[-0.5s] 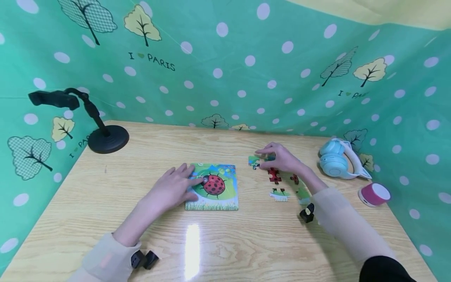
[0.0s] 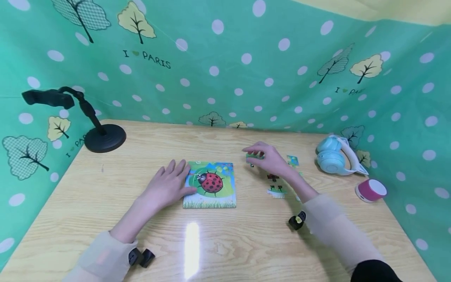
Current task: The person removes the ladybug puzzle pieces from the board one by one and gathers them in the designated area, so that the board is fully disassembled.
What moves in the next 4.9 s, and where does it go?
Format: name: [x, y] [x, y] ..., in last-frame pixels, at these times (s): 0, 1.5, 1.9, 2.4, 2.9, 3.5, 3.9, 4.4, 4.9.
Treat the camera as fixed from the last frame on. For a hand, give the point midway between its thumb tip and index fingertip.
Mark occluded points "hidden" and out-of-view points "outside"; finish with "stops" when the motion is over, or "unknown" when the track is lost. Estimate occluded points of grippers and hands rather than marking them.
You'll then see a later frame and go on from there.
ladybug face puzzle piece: [196, 181] [196, 181] [196, 181] [197, 182] [198, 182] [200, 182] [199, 183] [206, 178] [231, 168]
right hand: [242, 156] [196, 181] [194, 183] [194, 186] [196, 183] [197, 182] [196, 181] [203, 175] [230, 165]

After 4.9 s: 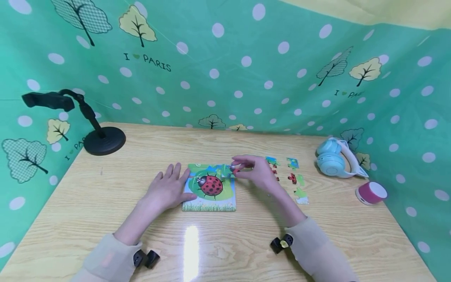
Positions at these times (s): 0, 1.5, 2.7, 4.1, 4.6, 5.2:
ladybug face puzzle piece: [231, 170] [253, 176] hidden [253, 176] stops
right hand: [231, 168] [254, 172] [232, 171] [192, 199] stops

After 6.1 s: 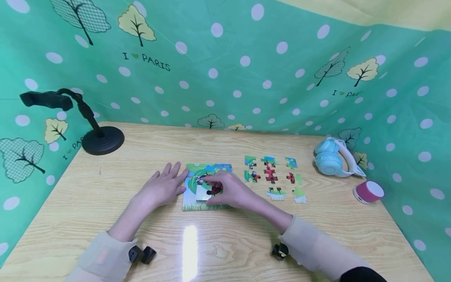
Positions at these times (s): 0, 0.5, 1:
pale grass corner puzzle piece: [204, 193] [239, 188] hidden
right hand: [201, 193] [236, 190] unknown

